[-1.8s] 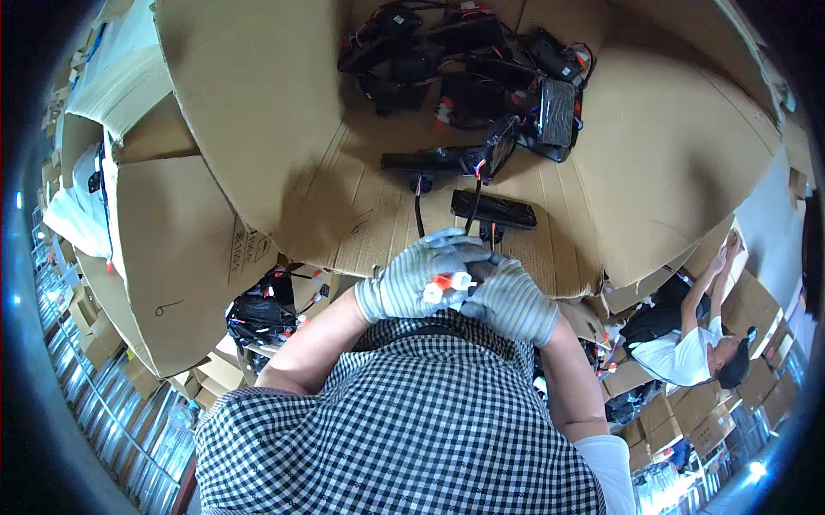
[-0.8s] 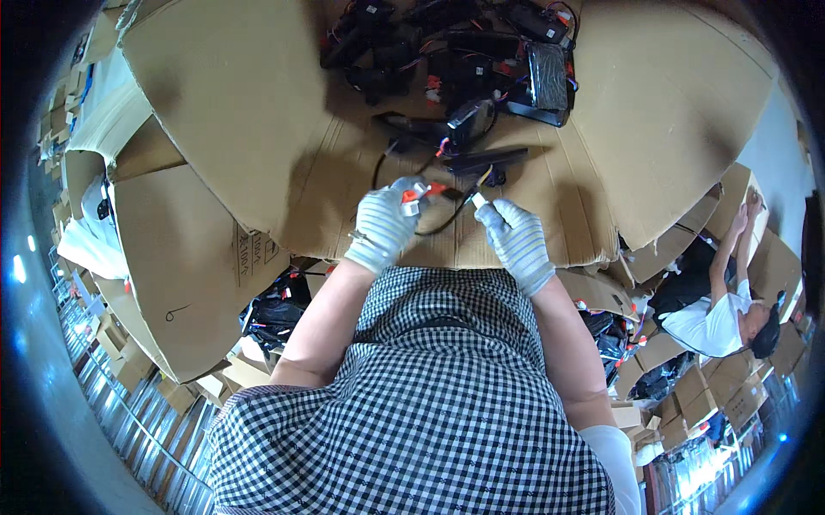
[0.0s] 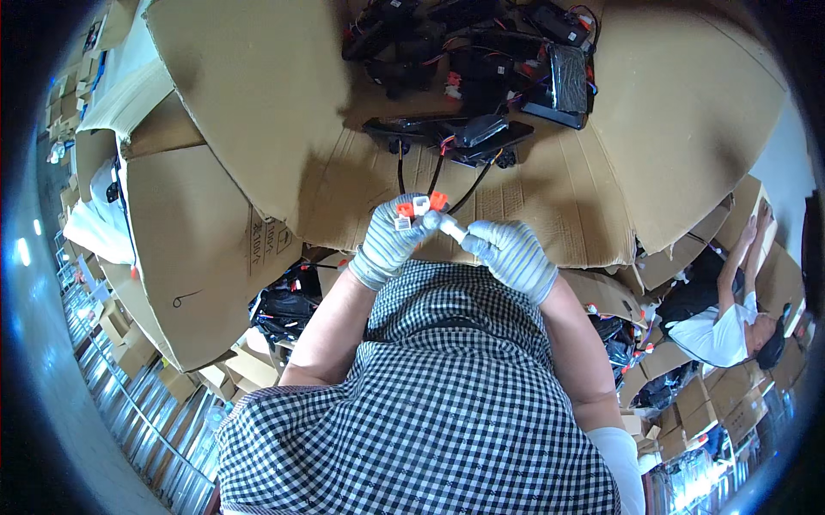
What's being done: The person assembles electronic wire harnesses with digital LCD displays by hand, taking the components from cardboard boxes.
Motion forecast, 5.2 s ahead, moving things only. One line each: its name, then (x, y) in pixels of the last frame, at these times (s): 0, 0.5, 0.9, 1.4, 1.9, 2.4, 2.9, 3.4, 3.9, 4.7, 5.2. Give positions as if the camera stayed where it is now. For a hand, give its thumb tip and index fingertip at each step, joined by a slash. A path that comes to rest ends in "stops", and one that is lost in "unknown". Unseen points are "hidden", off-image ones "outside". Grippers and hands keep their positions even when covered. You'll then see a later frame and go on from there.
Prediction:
bunch of three black LCD displays with wire harnesses: (447, 139) (454, 143) (440, 147) (436, 157) (449, 178) (453, 179) (459, 169) (451, 158) (443, 147) (446, 151) (449, 144)
white test power connector with lead: (451, 228) (479, 258) hidden hidden hidden (514, 292) (613, 237) (526, 125) (450, 237) (449, 253) (440, 249)
left hand: (439, 216)/(440, 209) (471, 251)/(468, 241) (471, 290)/(484, 272) (472, 295)/(482, 280) (490, 305)/(504, 301) (484, 298)/(498, 284) (455, 278)/(466, 256) (455, 265)/(456, 259) (436, 211)/(441, 206) (433, 253)/(421, 252) (425, 251)/(420, 247)
right hand: (467, 239)/(471, 240) (479, 177)/(489, 166) (406, 218)/(405, 195) (474, 190)/(484, 160) (460, 225)/(456, 208) (509, 292)/(507, 283) (596, 272)/(589, 260) (512, 141)/(502, 141) (462, 252)/(463, 246) (475, 262)/(482, 257) (450, 255)/(463, 264)

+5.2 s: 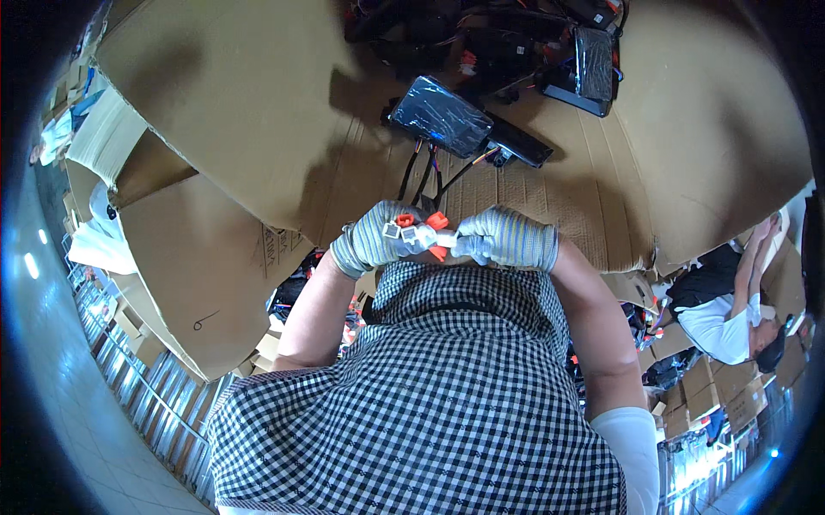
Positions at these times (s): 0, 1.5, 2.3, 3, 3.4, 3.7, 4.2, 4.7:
bunch of three black LCD displays with wire harnesses: (454, 129) (444, 112) (312, 320) (249, 259) hidden hidden hidden hidden
white test power connector with lead: (446, 238) (446, 186) (549, 144) (571, 156) (533, 207) (557, 240) (591, 251) (624, 245)
left hand: (430, 241)/(426, 235) (435, 191)/(435, 188) (294, 310)/(292, 294) (247, 254)/(254, 244) (342, 251)/(338, 244) (362, 203)/(360, 195) (414, 235)/(410, 222) (453, 111)/(449, 100)
right hand: (456, 245)/(470, 253) (451, 189)/(452, 195) (555, 146)/(551, 152) (569, 156)/(564, 160) (539, 227)/(529, 217) (554, 244)/(557, 246) (601, 262)/(595, 260) (622, 249)/(609, 251)

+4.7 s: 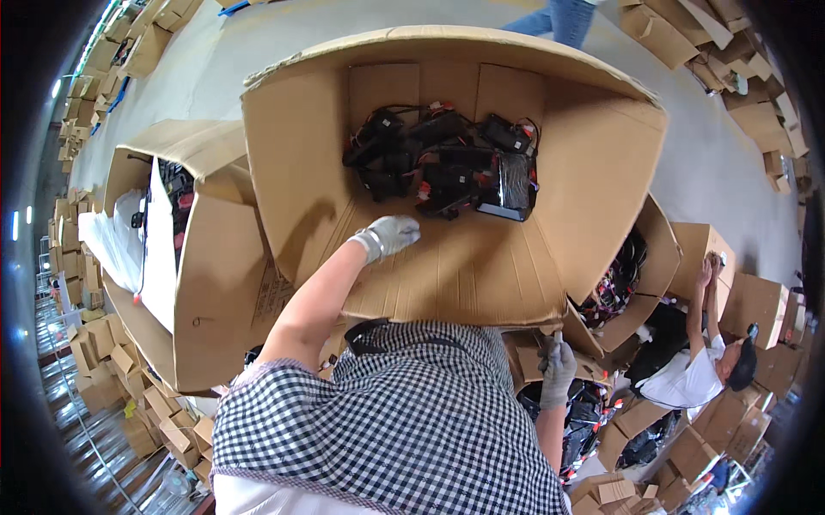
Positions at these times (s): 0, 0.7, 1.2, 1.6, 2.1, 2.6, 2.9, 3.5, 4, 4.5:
white test power connector with lead: (557, 337) (488, 355) (492, 343) (511, 366) (473, 380) (484, 368) (480, 371) (454, 379) (422, 381) (426, 389)
bunch of two black LCD displays with wire harnesses: hidden (405, 126) (416, 216) (441, 259) (444, 285) (449, 286) (447, 292) (437, 289) (443, 291) (443, 284)
left hand: (418, 237)/(415, 228) (437, 134)/(447, 105) (428, 241)/(426, 235) (449, 347)/(457, 324) (448, 366)/(466, 334) (456, 363)/(470, 335) (462, 355)/(479, 327) (445, 386)/(452, 371) (421, 397)/(427, 384) (413, 393)/(432, 381)
right hand: (555, 341)/(545, 345) (491, 359)/(483, 360) (510, 351)/(500, 349) (508, 376)/(500, 379) (478, 388)/(466, 389) (490, 372)/(472, 385) (493, 373)/(470, 383) (467, 376)/(454, 381) (424, 379)/(421, 380) (413, 293)/(412, 280)

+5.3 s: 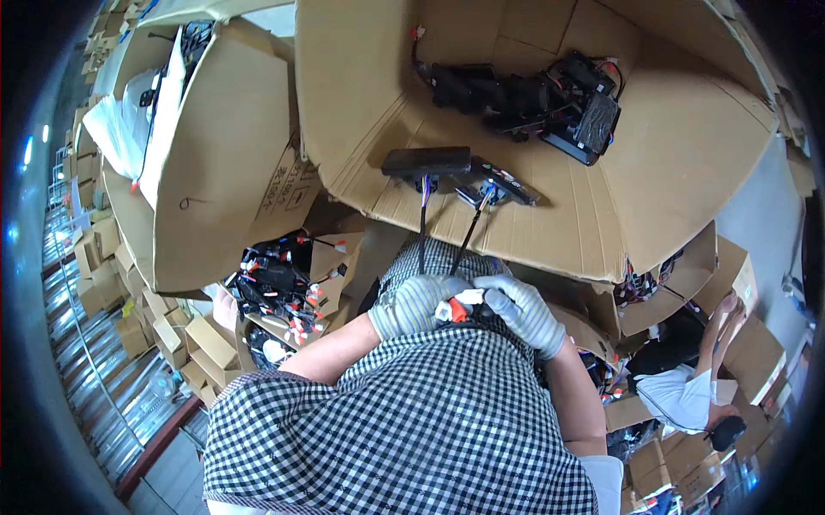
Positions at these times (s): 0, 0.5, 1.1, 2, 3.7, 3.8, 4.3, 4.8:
white test power connector with lead: (472, 296) (476, 300) (473, 309) (473, 297) (530, 271) (534, 276) (546, 259) (524, 244)
bunch of two black LCD displays with wire harnesses: (455, 175) (453, 179) (458, 177) (469, 185) hidden hidden hidden hidden
left hand: (462, 312)/(471, 288) (473, 300)/(482, 277) (463, 311)/(478, 309) (478, 311)/(495, 305) (335, 311)/(340, 306) (364, 308)/(363, 302) (430, 98)/(425, 95) (397, 45)/(400, 37)
right hand: (489, 293)/(482, 287) (483, 310)/(485, 297) (481, 311)/(492, 304) (492, 293)/(496, 287) (537, 281)/(541, 278) (538, 284)/(542, 280) (549, 266)/(550, 259) (518, 253)/(531, 248)

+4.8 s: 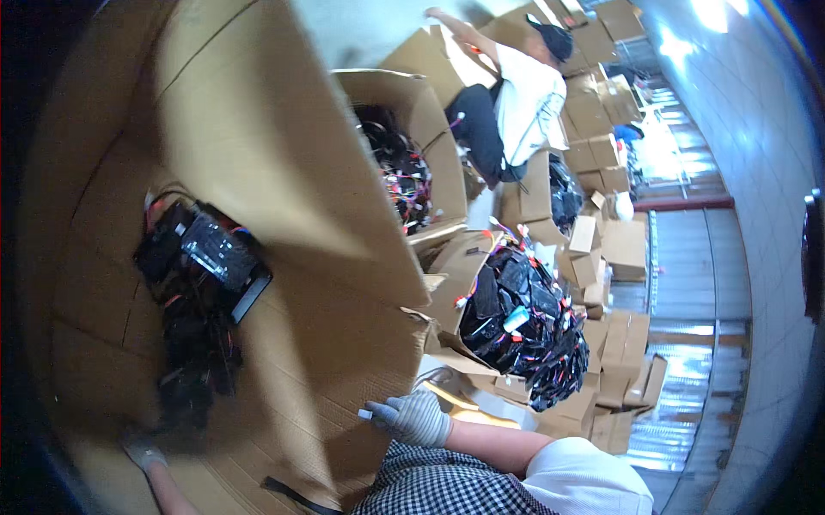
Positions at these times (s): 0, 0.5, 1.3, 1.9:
white test power connector with lead: (366, 415) (348, 419) (455, 457) (449, 464)
single black LCD display with wire harness: (181, 412) (187, 410) (355, 440) (320, 467)
left hand: (143, 441)/(132, 432) (219, 471)/(217, 470) (442, 464)/(428, 454) (429, 472)/(418, 460)
right hand: (376, 423)/(371, 406) (366, 423)/(358, 414) (470, 461)/(462, 462) (456, 456)/(452, 462)

